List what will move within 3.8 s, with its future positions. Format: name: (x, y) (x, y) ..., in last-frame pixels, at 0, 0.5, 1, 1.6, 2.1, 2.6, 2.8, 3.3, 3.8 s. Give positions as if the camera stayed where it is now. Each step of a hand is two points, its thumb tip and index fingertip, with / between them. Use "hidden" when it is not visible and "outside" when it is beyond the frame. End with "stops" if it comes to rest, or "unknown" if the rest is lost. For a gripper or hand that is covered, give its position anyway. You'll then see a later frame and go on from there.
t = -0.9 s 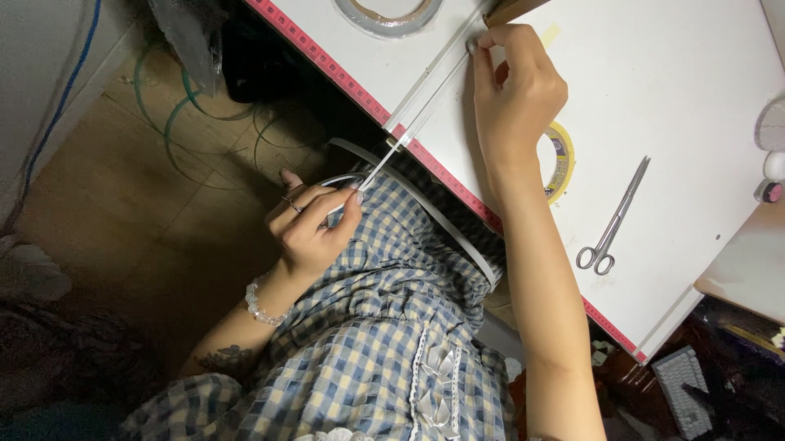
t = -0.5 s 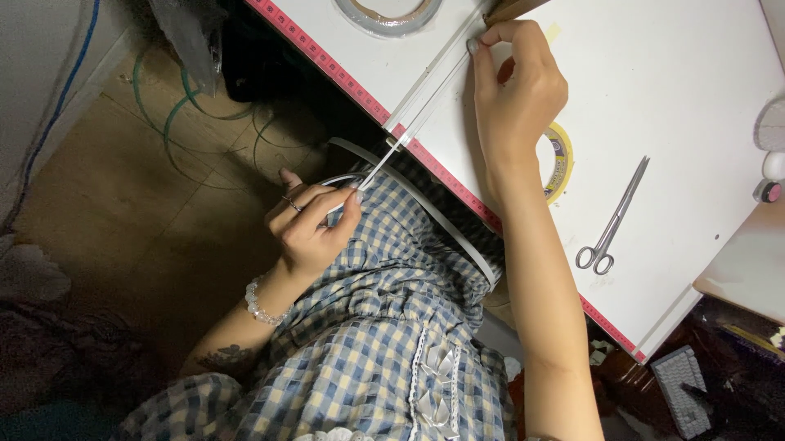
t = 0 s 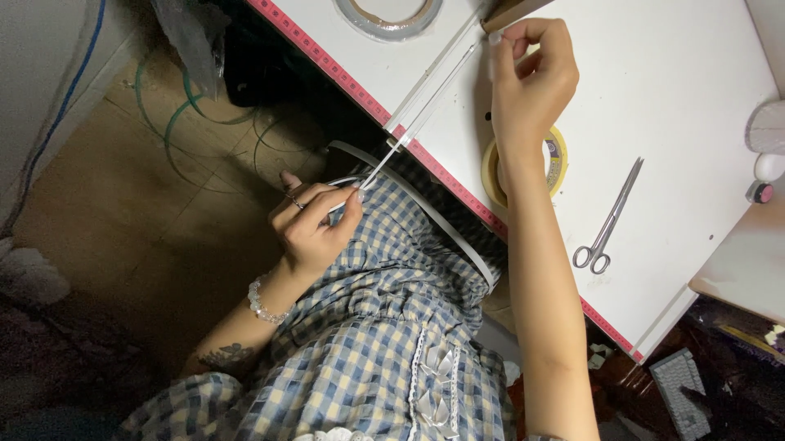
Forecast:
long steel scissors: (612, 219) (612, 219) (612, 219) (593, 234) (573, 253) (553, 322) (501, 261) (470, 185) (469, 216)
left hand: (352, 185)/(354, 191) (351, 184)/(354, 189) (354, 191)/(356, 196) (353, 179)/(355, 185) (344, 178)/(348, 179) (342, 177)/(348, 179) (346, 173)/(350, 180) (346, 174)/(350, 183) (337, 178)/(339, 188)
right hand: (506, 44)/(507, 48) (470, 111)/(448, 72) (445, 194)/(414, 165) (554, 280)/(569, 262) (554, 294)/(568, 292) (557, 356)/(548, 333) (518, 312)/(502, 288) (485, 205)/(478, 220) (483, 239)/(478, 244)

